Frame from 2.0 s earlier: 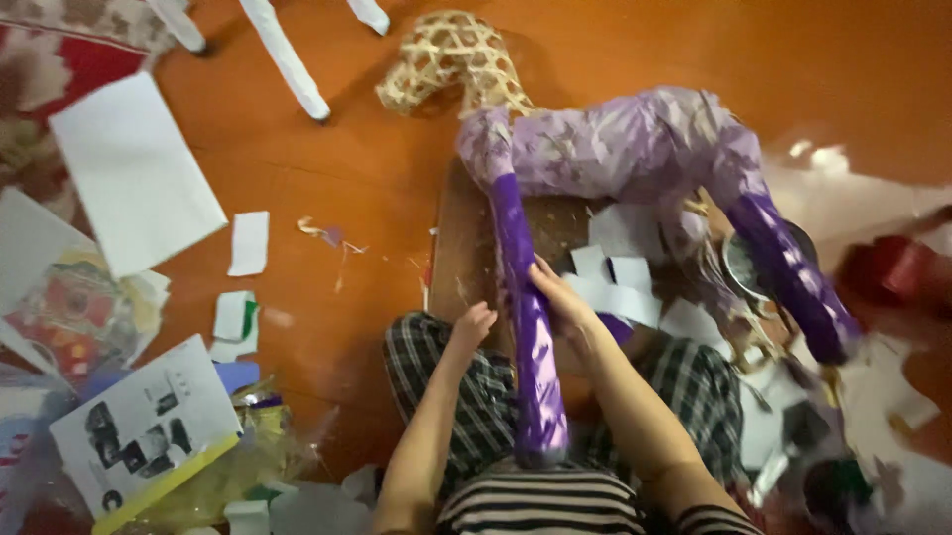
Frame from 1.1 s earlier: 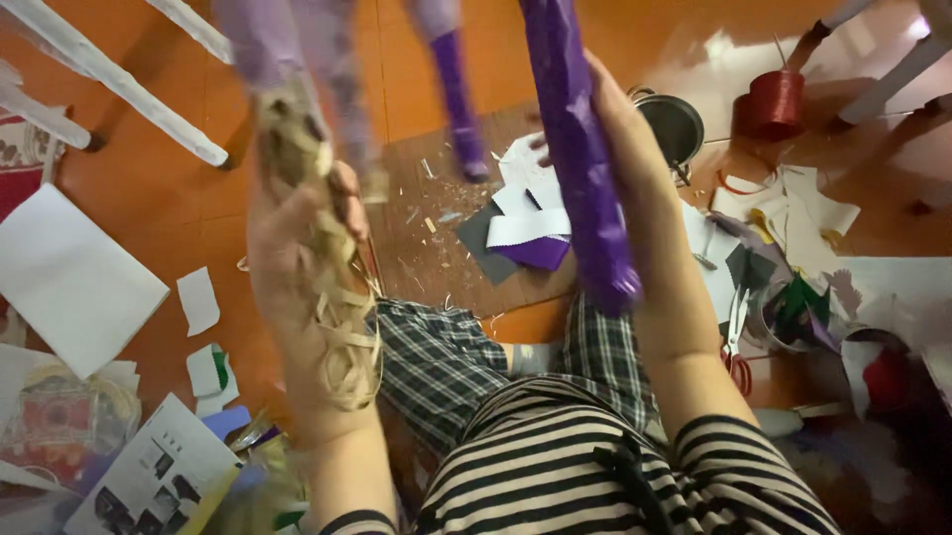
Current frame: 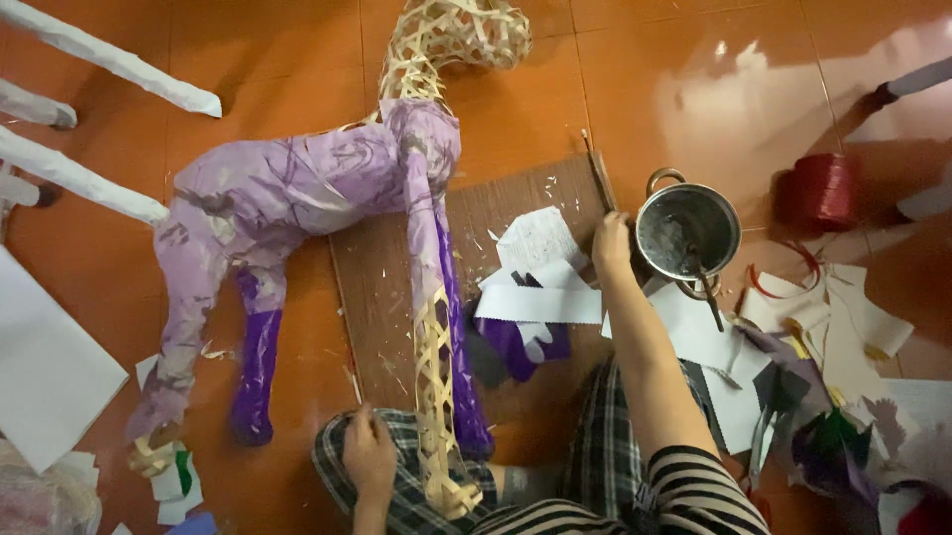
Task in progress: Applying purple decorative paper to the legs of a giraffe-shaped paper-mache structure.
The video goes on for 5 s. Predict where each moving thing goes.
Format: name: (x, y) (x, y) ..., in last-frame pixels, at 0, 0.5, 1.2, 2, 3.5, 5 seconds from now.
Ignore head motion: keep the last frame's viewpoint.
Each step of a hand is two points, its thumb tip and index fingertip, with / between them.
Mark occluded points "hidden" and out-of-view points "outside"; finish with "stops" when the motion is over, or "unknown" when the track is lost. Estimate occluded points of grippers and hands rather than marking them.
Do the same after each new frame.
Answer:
thin wooden glue stick: (599, 178) (663, 154) (729, 248) stops
small container with green foil scraps: (830, 450) (830, 450) (830, 450) (830, 450) (830, 450) (937, 463)
left hand: (372, 408)/(359, 398) (405, 331)/(398, 338) (402, 328)/(398, 338) (400, 333)/(396, 345) (489, 426)/(487, 417) (488, 418)/(486, 408)
right hand: (607, 222)/(617, 212) (646, 232)/(652, 219) (569, 145)/(579, 124) (521, 133)/(509, 97) (752, 361)/(753, 354) (940, 476)/(935, 487)

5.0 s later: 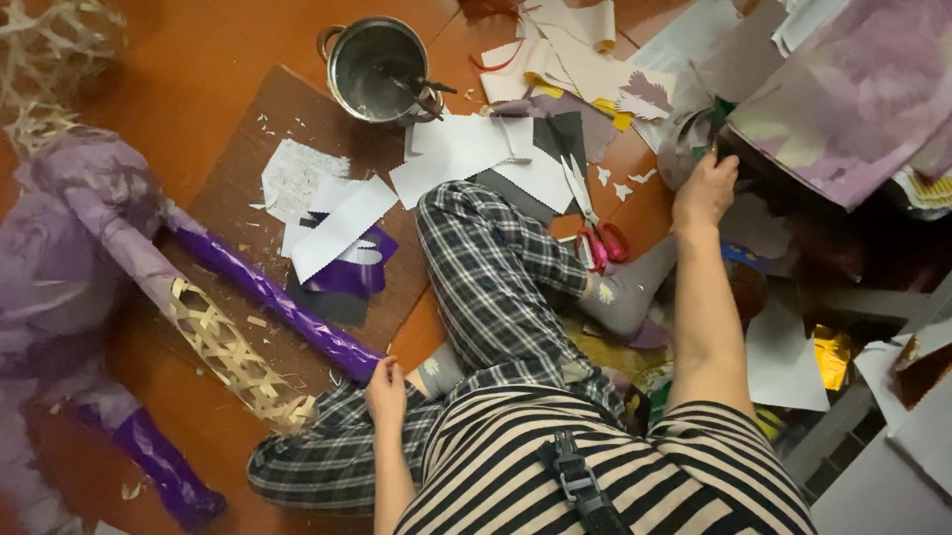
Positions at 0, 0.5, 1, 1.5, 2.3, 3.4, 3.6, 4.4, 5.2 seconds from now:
large black paper sheet: (547, 160) (554, 148) (572, 115) (609, 156) stops
dark gray paper piece: hidden hidden hidden hidden (626, 176) (701, 157) (690, 189) (451, 288) (464, 348)
lilac paper scrap: (558, 113) (558, 113) (558, 113) (620, 158) (634, 125) (681, 109) (623, 189) (392, 275) (426, 303)
left hand: (396, 364)/(393, 357) (384, 372)/(386, 364) (391, 369)/(392, 361) (392, 368)/(392, 361) (396, 368)/(396, 362) (395, 367)/(393, 360) (397, 365)/(395, 358) (452, 306)/(432, 273) (449, 342)/(450, 313)
right hand: (708, 152)/(713, 162) (566, 149)/(584, 133) (617, 131)/(627, 127) (633, 152)/(638, 150) (642, 156)/(650, 157) (733, 139)/(736, 104) (734, 148)/(735, 134) (482, 321)/(459, 297) (449, 288)/(448, 280)

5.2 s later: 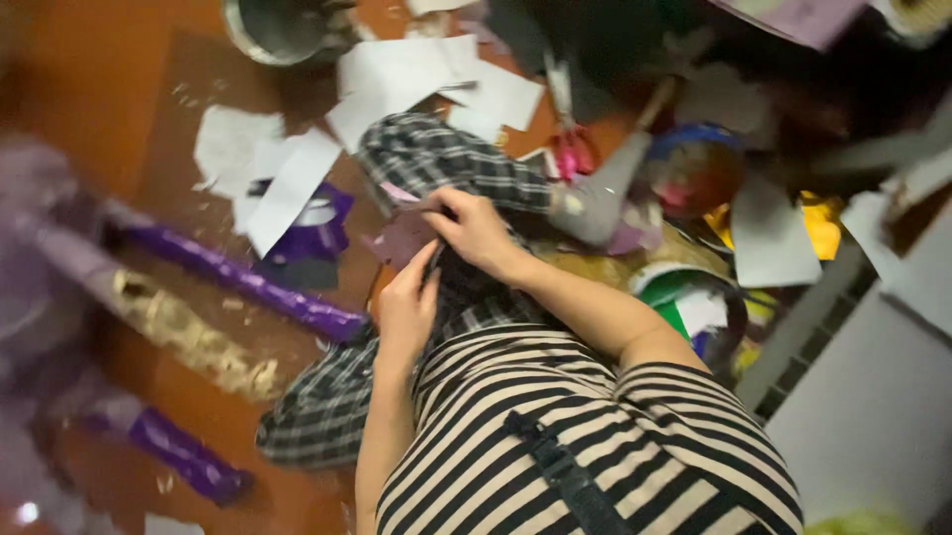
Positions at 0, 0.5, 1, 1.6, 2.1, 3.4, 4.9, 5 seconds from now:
purple paper-mache giraffe: (45, 297) (45, 297) (45, 297) (45, 297) (45, 297) (45, 297) (64, 329) (63, 325)
dark gray paper piece: (454, 275) (473, 229) (459, 224) (467, 235) (476, 232) (311, 386) (283, 337) (297, 327)
lilac paper scrap: (402, 230) (495, 139) (521, 145) (674, 203) stops
left hand: (437, 271)/(432, 240) (493, 281)/(484, 238) (515, 251)/(518, 227) (448, 232)/(443, 219) (448, 258)/(411, 230) (293, 380)/(306, 350) (251, 354)/(235, 317) (251, 354)/(240, 317)
right hand: (427, 215)/(424, 207) (546, 155)/(550, 148) (567, 159)/(577, 152) (726, 163)/(746, 143) (714, 131)/(726, 127) (358, 399)/(298, 414) (330, 336)/(275, 303) (340, 305)/(302, 272)

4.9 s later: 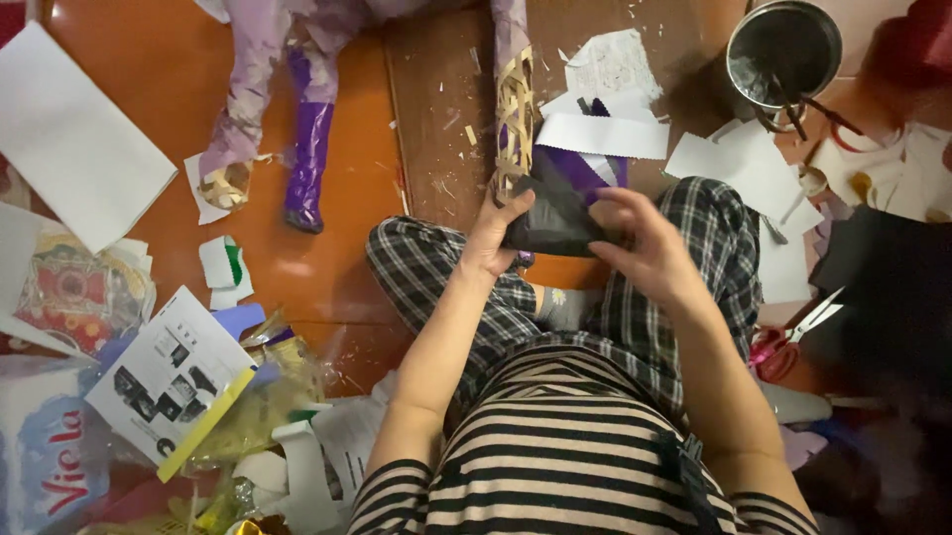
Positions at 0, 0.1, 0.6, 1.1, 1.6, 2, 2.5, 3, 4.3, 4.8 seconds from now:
purple paper-mache giraffe: (379, 30) (383, 27) (391, 9) (392, 7) outside outside outside (384, 6) outside outside
long purple paper strip with white back: (602, 137) (602, 137) (602, 137) (602, 137) (602, 137) (602, 137) (639, 214) (723, 299) (697, 158) (654, 113)
dark gray paper piece: (553, 213) (555, 215) (540, 218) (537, 213) (518, 239) (504, 247) (509, 246) (511, 249) (504, 269) (521, 227)
left hand: (527, 196)/(519, 161) (527, 196)/(521, 164) (533, 199)/(531, 176) (534, 200)/(531, 174) (512, 205)/(517, 198) (508, 213)/(517, 207) (509, 212)/(519, 212) (511, 213)/(520, 215) (504, 227)/(516, 227) (514, 185)/(522, 181)
right hand: (592, 250)/(600, 192) (624, 242)/(633, 196) (556, 206)/(567, 207) (567, 220)/(561, 191) (527, 212)/(539, 208) (579, 176)/(587, 168) (667, 213)/(658, 210) (758, 314)/(761, 287) (718, 56)/(715, 62) (654, 119)/(652, 88)

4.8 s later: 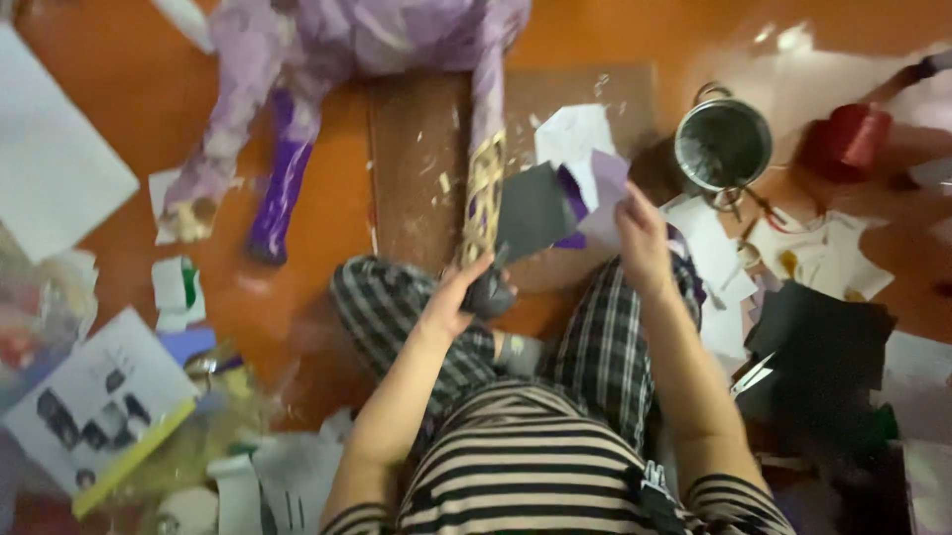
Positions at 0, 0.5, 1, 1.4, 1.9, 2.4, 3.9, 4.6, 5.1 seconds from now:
purple paper-mache giraffe: (372, 45) (361, 110) (383, 106) (383, 106) (383, 106) (387, 91) (396, 101) (380, 83) (375, 74)
long purple paper strip with white back: (613, 201) (532, 304) (527, 294) (532, 279) (575, 262) (585, 262) (418, 194) (554, 249) (606, 250)
dark gray paper piece: (488, 293) (486, 313) (507, 313) (507, 313) (507, 313) (514, 309) (502, 320) stops
left hand: (485, 257)/(492, 252) (400, 272)/(436, 275) (460, 282)/(456, 283) (454, 285)/(452, 277) (470, 288)/(468, 278) (511, 287)/(504, 264) (430, 181)/(390, 147) (513, 280)/(509, 264) (518, 285)/(500, 258)
right hand: (614, 210)/(613, 183) (497, 301)/(476, 272) (552, 312)/(544, 298) (564, 280)/(537, 299) (549, 281)/(547, 272) (556, 290)/(558, 282) (496, 289)/(527, 230) (534, 256)/(528, 259) (616, 266)/(593, 292)

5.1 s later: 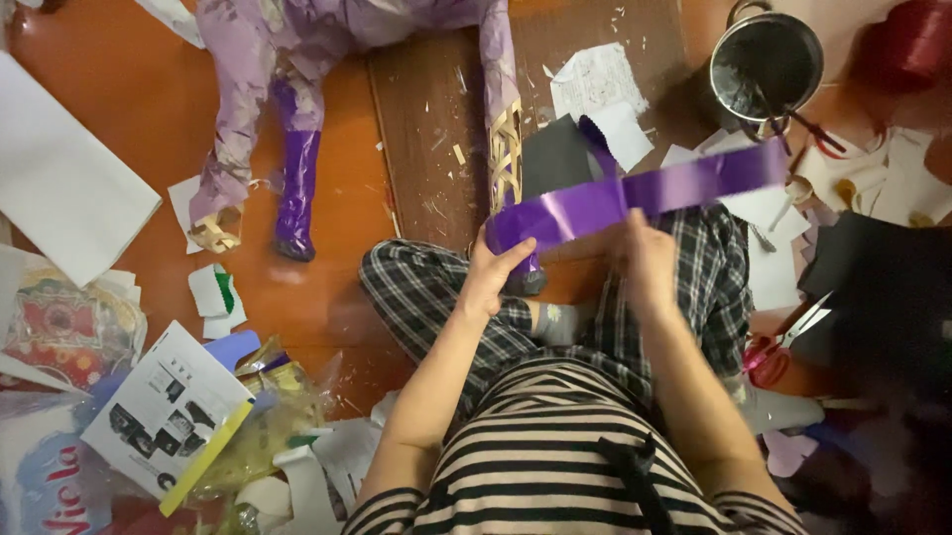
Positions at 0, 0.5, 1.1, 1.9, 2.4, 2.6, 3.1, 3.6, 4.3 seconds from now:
long purple paper strip with white back: (625, 193) (541, 196) (444, 229) (606, 171) (510, 216) (489, 206) (494, 130) (550, 163) (507, 192)
left hand: (533, 241)/(513, 214) (545, 254)/(522, 211) (418, 215)/(360, 204) (533, 214)/(524, 193) (543, 227)/(510, 184) (539, 228)/(497, 179) (509, 136)/(477, 75) (531, 184)/(507, 168) (527, 187)/(508, 168)
right hand: (639, 209)/(615, 240) (509, 204)/(505, 195) (512, 201)/(494, 202) (547, 198)/(546, 220) (511, 167)/(503, 191) (503, 173)/(495, 189) (489, 208)/(534, 154) (549, 172)/(536, 180) (496, 167)/(503, 176)

